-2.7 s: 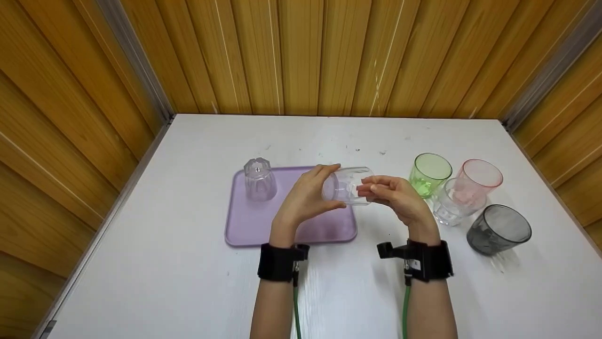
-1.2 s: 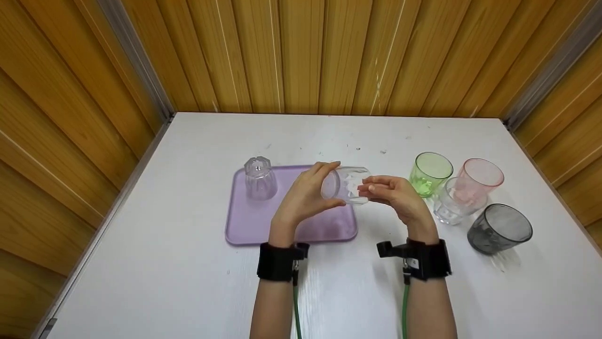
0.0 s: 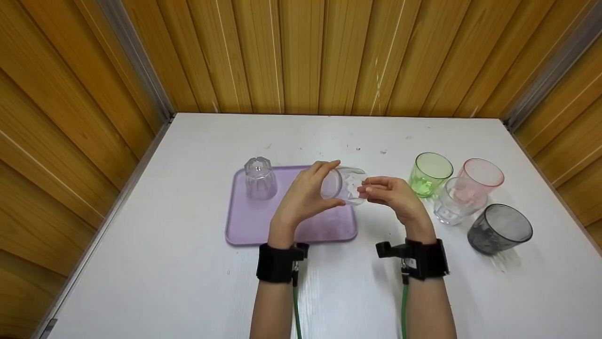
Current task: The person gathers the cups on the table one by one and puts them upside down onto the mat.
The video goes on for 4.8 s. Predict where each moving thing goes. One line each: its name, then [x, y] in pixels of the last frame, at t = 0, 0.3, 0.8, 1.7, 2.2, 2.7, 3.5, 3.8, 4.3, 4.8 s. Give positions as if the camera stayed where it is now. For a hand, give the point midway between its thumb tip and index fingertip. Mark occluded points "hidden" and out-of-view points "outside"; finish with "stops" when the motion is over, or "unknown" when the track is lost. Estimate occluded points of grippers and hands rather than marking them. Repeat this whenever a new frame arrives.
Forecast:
right hand: [369, 189] [368, 189] [368, 189] [365, 191] [363, 188] [360, 187] [356, 190] [356, 191] [353, 193] [352, 195]

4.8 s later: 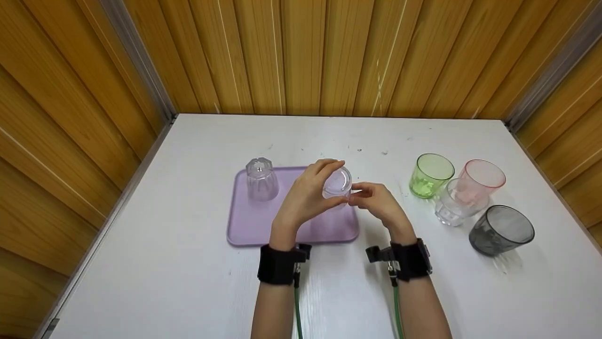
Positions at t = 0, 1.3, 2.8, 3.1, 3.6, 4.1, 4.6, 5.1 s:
smooth clear glass cup: [337, 186] [317, 182] [304, 183] [302, 182] [302, 181] [301, 179] stops
left hand: [351, 185] [331, 179] [315, 176] [314, 176] [313, 174] [312, 172] stops
right hand: [353, 196] [381, 191] [431, 187] [440, 188] [450, 192] [455, 194] stops

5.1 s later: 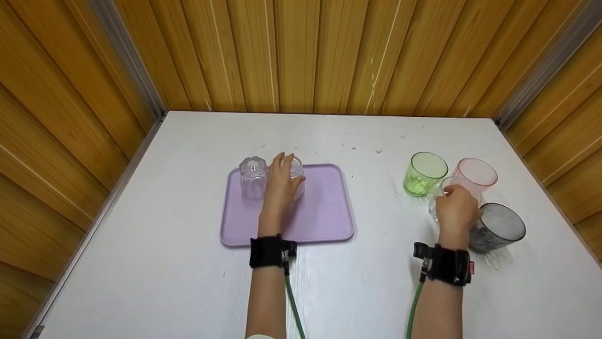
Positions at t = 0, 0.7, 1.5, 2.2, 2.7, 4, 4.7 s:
wide clear faceted glass cup: [455, 200] [455, 200] [452, 201] [438, 202] [430, 201] [405, 194] [394, 188]
left hand: [303, 169] [303, 168] [317, 164] [326, 167] unknown
right hand: [449, 196] [449, 199] [450, 199] [449, 195] [447, 190] [418, 183] [407, 179]

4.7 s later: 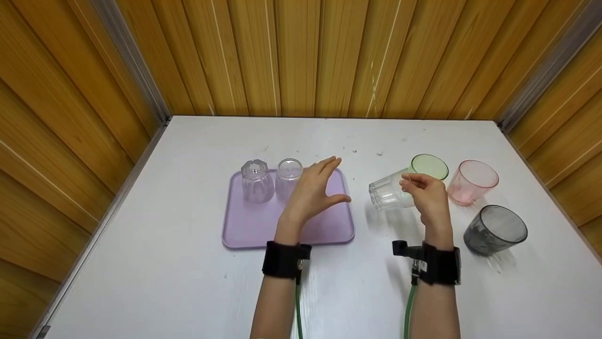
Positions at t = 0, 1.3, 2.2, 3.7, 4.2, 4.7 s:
wide clear faceted glass cup: [394, 190] [375, 187] [374, 186] [365, 184] [363, 184] [361, 183]
left hand: [351, 182] [368, 191] [370, 193] [362, 188] stops
right hand: [407, 181] [390, 179] [390, 178] [386, 180] stops

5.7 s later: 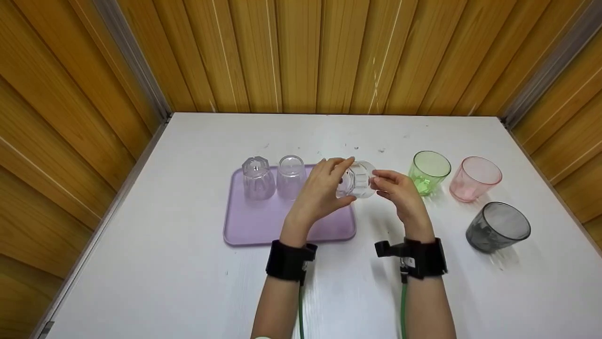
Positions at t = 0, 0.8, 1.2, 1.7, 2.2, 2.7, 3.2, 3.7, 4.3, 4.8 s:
right hand: [379, 179] [374, 181] [374, 181] [373, 182] [371, 183] [369, 184] [366, 187] [364, 188] stops

